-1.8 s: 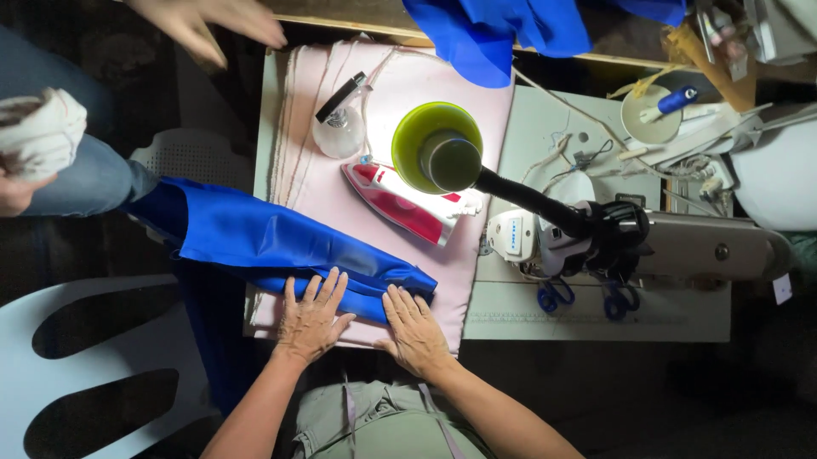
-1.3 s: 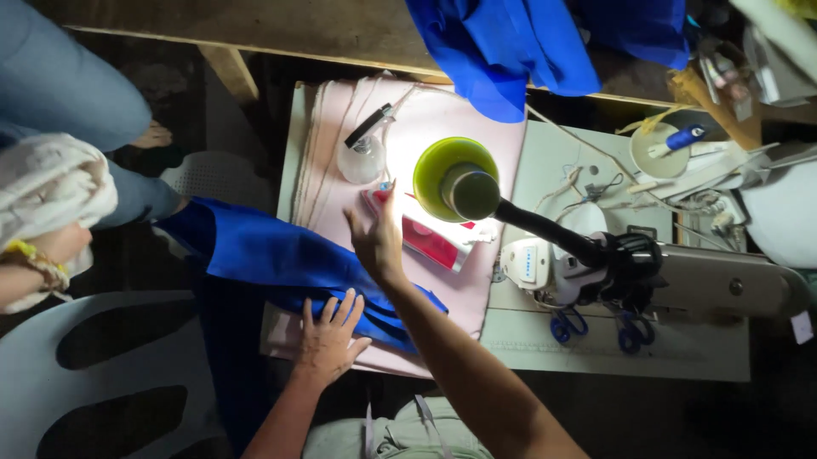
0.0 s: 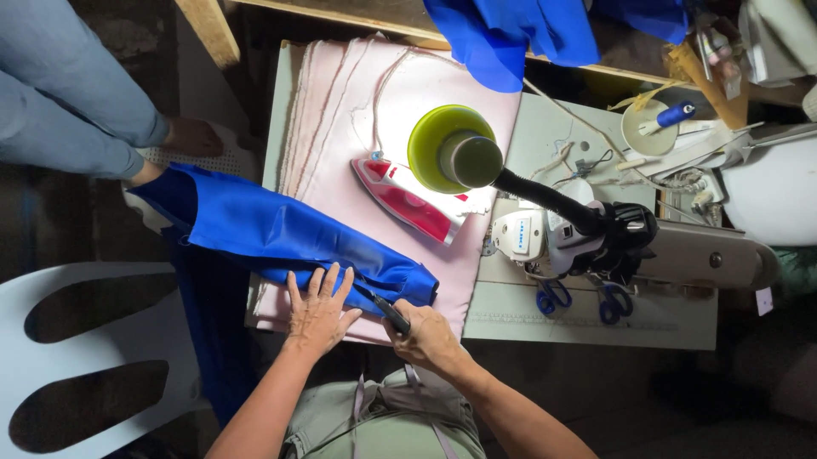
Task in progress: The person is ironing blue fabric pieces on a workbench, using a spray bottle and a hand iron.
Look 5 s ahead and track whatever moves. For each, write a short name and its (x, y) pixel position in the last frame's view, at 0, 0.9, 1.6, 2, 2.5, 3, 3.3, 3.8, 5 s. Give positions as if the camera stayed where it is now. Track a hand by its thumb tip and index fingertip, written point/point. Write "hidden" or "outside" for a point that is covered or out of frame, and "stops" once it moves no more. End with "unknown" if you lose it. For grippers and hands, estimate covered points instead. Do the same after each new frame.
red and white iron: (414, 201) (414, 201) (414, 201) (414, 201) (414, 201) (402, 195) (419, 253) (450, 316) (389, 282)
clear spray bottle with black nozzle: (403, 329) (438, 338) (433, 333) (404, 315) (342, 125) stops
left hand: (359, 313)/(350, 273) (356, 307)/(349, 268) (359, 308)/(349, 264) (358, 309)/(349, 265) (357, 309)/(348, 268) (356, 309)/(348, 266) (356, 309)/(349, 267) (355, 308)/(349, 267) (327, 256)/(316, 256)
right hand: (386, 326)/(395, 322) (417, 328)/(429, 333) (415, 328)/(427, 330) (381, 306)/(396, 309) (310, 94)/(356, 73) (386, 210)/(406, 175) (413, 247)/(414, 216) (432, 325)/(427, 292) (366, 298)/(355, 261)

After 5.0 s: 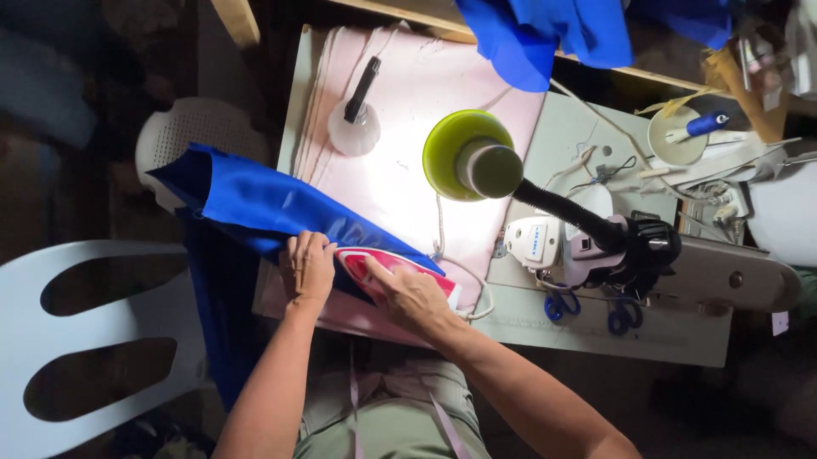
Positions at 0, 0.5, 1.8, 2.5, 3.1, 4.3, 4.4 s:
red and white iron: (396, 279) (429, 295) (365, 263) (382, 270) (404, 285) (398, 282) (393, 279)
left hand: (336, 247)/(325, 247) (336, 243)/(323, 248) (306, 224)/(299, 226) (304, 224)/(301, 224) (335, 253)/(325, 237) (325, 253)/(320, 236) (325, 254)/(320, 236)
right hand: (372, 294)/(363, 255) (411, 309)/(405, 275) (338, 278)/(335, 241) (358, 285)/(355, 249) (377, 300)/(376, 263) (374, 295)/(370, 258) (364, 292)/(361, 255)

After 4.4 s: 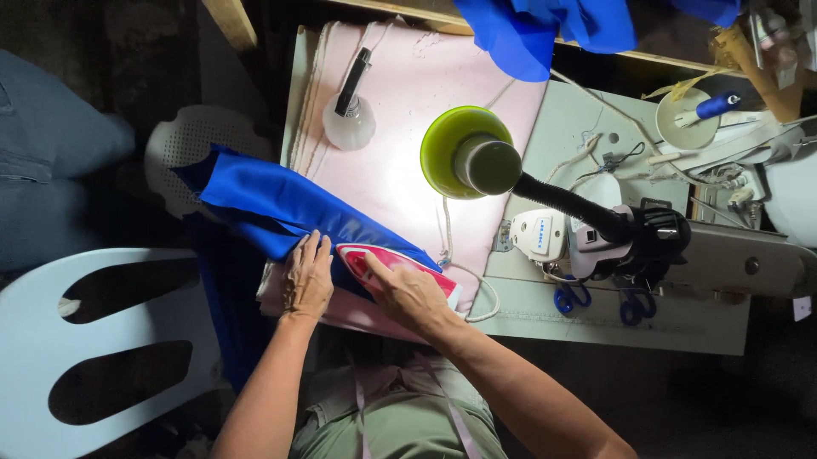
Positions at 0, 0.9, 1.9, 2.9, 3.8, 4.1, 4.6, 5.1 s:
red and white iron: (397, 277) (392, 279) (385, 270) (438, 303) (390, 275) (419, 294) (450, 310) (469, 323)
blue satin garment piece: (306, 214) (311, 219) (304, 212) (312, 225) (310, 218) (313, 224) (313, 224) (320, 230)
left hand: (330, 254)/(325, 237) (326, 248)/(307, 220) (306, 252)/(293, 214) (357, 253)/(314, 222) (318, 258)/(310, 224) (355, 257)/(322, 229) (371, 262)/(325, 231) (379, 241)/(384, 219)
right hand: (370, 291)/(365, 254) (364, 291)/(360, 249) (355, 284)/(351, 245) (416, 317)/(413, 280) (361, 288)/(357, 249) (403, 308)/(396, 268) (424, 320)/(426, 286) (447, 330)/(450, 293)

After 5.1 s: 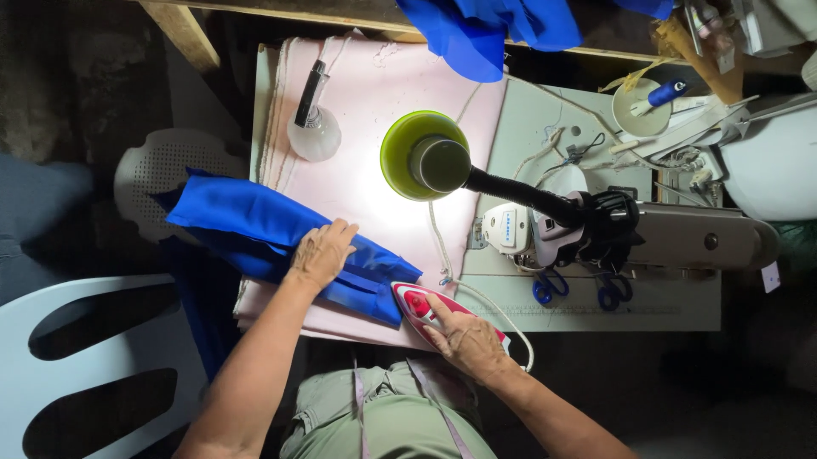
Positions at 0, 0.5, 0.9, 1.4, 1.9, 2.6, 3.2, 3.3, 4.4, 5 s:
red and white iron: (447, 321) (425, 303) (388, 290) (375, 280) (357, 268) (395, 305) (382, 184) (377, 190) (382, 200) (382, 200)
blue satin garment piece: (294, 242) (307, 239) (305, 235) (303, 232) (291, 222) (297, 230) (322, 254) (319, 250) (319, 252) (341, 250)
left hand: (354, 249)/(356, 227) (380, 249)/(382, 235) (313, 262)/(309, 260) (279, 220)/(233, 202) (247, 196)/(239, 194) (330, 256)/(301, 230) (372, 286)/(346, 250) (368, 288)/(345, 253) (393, 261)/(377, 236) (335, 244)/(302, 221)
right hand: (425, 330)/(425, 293) (401, 307)/(399, 281) (358, 298)/(358, 268) (343, 289)/(347, 259) (325, 276)/(327, 245) (368, 295)/(371, 269) (392, 180)/(374, 168) (384, 189)/(366, 176) (406, 279)/(438, 270) (440, 276)/(459, 258)

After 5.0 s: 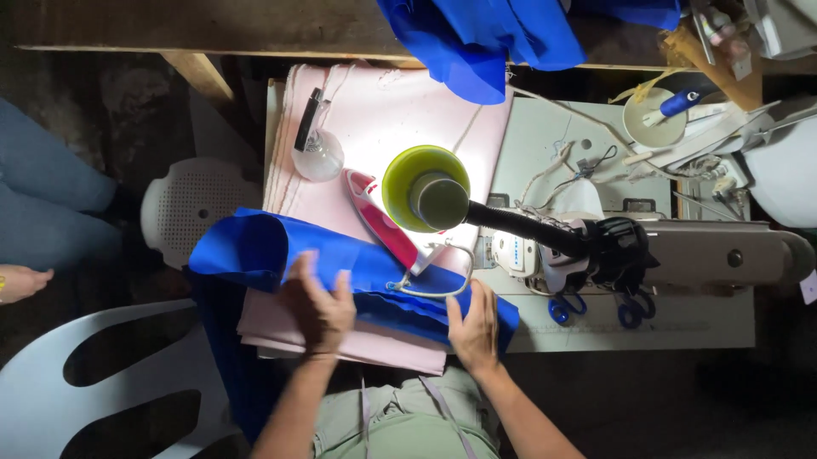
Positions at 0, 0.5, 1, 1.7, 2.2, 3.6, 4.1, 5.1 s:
clear spray bottle with black nozzle: (315, 147) (315, 147) (315, 147) (315, 147) (315, 147) (315, 147) (358, 307) (345, 335)
blue satin garment piece: (351, 277) (355, 282) (345, 287) (346, 288) (342, 285) (314, 279) (329, 277) (329, 277)
left hand: (345, 271)/(312, 250) (308, 276)/(297, 275) (305, 279)/(294, 278) (300, 277)/(293, 276) (295, 273)/(287, 268) (348, 320)/(332, 297) (346, 316)/(323, 284) (328, 316)/(324, 298)
right hand: (451, 299)/(470, 281) (428, 278)/(427, 257) (426, 213)/(398, 221) (423, 233)/(411, 225) (411, 261)/(434, 244) (297, 187)/(346, 131) (341, 295)/(331, 242) (316, 324)/(320, 310)

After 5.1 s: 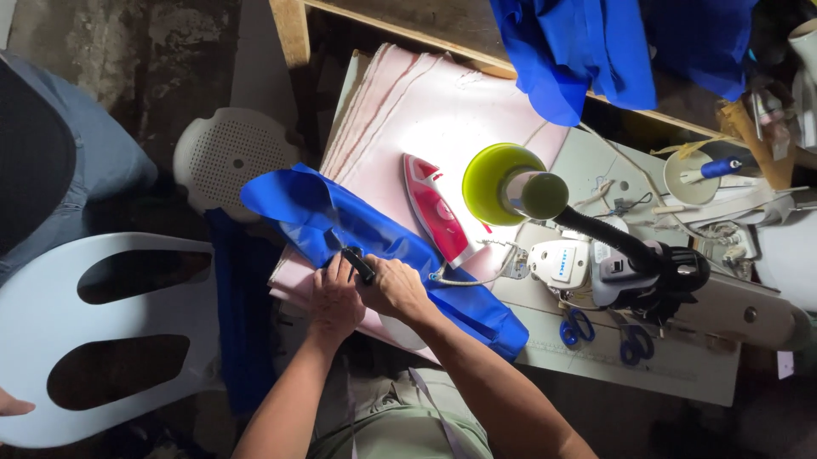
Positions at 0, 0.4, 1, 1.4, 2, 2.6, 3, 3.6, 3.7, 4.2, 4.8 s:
red and white iron: (440, 214) (440, 214) (440, 214) (440, 214) (440, 214) (440, 214) (428, 211) (470, 342) (472, 335) (438, 301) (424, 290)
clear spray bottle with black nozzle: (389, 306) (451, 346) (523, 387) (649, 376) (637, 361) stops
blue satin garment piece: (380, 255) (380, 255) (380, 255) (380, 255) (380, 255) (380, 255) (380, 255) (380, 255) (380, 255) (380, 255) (368, 238)
left hand: (358, 287)/(358, 270) (375, 291)/(361, 264) (418, 284)/(357, 255) (415, 290)/(363, 259) (410, 287)/(358, 257) (402, 287)/(353, 253) (397, 284)/(349, 251) (402, 281)/(341, 247) (402, 280)/(341, 247) (380, 268)/(335, 239) (351, 238)/(325, 206)
right hand: (360, 289)/(363, 277) (421, 323)/(425, 316) (505, 351)/(503, 340) (665, 359)/(682, 364) (643, 348)/(672, 362) (443, 237)/(457, 245) (444, 226)/(432, 198) (452, 340)/(454, 314) (452, 335)/(457, 309) (412, 312)/(416, 277) (398, 299)/(397, 262)

